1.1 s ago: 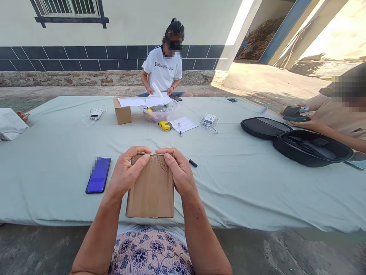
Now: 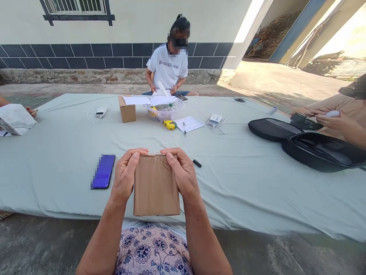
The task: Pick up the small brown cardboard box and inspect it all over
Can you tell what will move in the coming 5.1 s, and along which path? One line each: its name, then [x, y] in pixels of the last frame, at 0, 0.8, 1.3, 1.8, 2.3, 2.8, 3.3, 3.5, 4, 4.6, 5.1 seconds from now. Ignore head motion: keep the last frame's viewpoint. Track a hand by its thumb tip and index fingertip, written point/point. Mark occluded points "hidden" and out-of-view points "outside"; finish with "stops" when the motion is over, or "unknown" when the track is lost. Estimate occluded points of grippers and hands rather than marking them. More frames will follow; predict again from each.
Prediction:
small taped brown cardboard box: [156, 185] [153, 188] [143, 184] [149, 182] [157, 182] [169, 183] [162, 179] [159, 178] [162, 179] stops
black marker pen: hidden hidden [184, 167] [184, 167] [184, 167] [184, 167] [184, 167] [181, 164] [192, 158] [188, 179] [213, 181]
left hand: [138, 152]/[145, 157] [145, 158]/[143, 161] [131, 157]/[131, 158] [138, 159]/[135, 147] [148, 167]/[147, 152] [161, 173]/[154, 158] [154, 167]/[146, 153] [150, 165]/[142, 152] [153, 167]/[145, 154] [156, 169]/[148, 155] [153, 168]/[145, 155]
right hand: [168, 153]/[163, 156] [166, 162]/[158, 160] [161, 177]/[159, 151] [159, 174]/[158, 151] [169, 166]/[165, 148] [176, 159]/[172, 153] [187, 153]/[181, 150] [179, 164]/[180, 160] [194, 158]/[187, 153] [178, 178]/[175, 166] [202, 176]/[198, 170]

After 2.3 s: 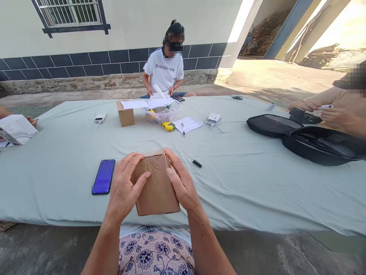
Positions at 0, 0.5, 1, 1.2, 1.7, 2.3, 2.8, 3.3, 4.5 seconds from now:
small taped brown cardboard box: [156, 184] [167, 185] [160, 181] [158, 180] [160, 182] [158, 183] [160, 182] [160, 182] [155, 174]
black marker pen: [182, 168] [182, 168] [182, 168] [180, 165] [190, 159] [183, 180] [208, 181] [192, 158] hidden
left hand: [146, 170]/[144, 155] [159, 175]/[151, 160] [152, 170]/[143, 157] [148, 168]/[140, 155] [150, 170]/[142, 157] [153, 172]/[145, 158] [151, 171]/[142, 158] [151, 170]/[142, 158] [145, 165]/[133, 152]
right hand: [167, 168]/[162, 150] [173, 160]/[169, 155] [184, 154]/[179, 152] [178, 166]/[179, 161] [192, 159]/[185, 154] [174, 179]/[170, 168] [198, 177]/[194, 171] [187, 159]/[185, 152] [167, 175]/[167, 156]

